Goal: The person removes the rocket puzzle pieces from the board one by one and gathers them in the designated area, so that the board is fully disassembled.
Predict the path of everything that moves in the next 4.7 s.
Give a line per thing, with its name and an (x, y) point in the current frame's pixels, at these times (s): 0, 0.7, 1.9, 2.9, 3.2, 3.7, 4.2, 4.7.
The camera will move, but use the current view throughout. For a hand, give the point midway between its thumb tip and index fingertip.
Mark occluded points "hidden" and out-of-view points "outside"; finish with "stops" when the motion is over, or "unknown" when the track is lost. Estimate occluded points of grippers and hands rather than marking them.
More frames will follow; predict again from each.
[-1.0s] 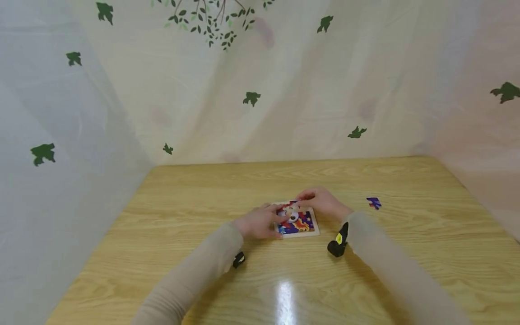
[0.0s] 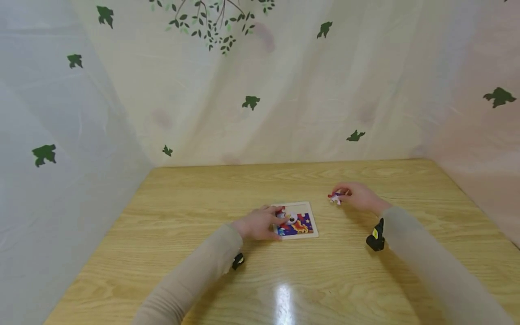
white, red and purple puzzle piece: (335, 198) (350, 204) (355, 210) (355, 203) stops
right hand: (336, 195) (347, 203) (353, 210) (353, 201) (351, 202) (339, 199) (318, 200) (296, 200)

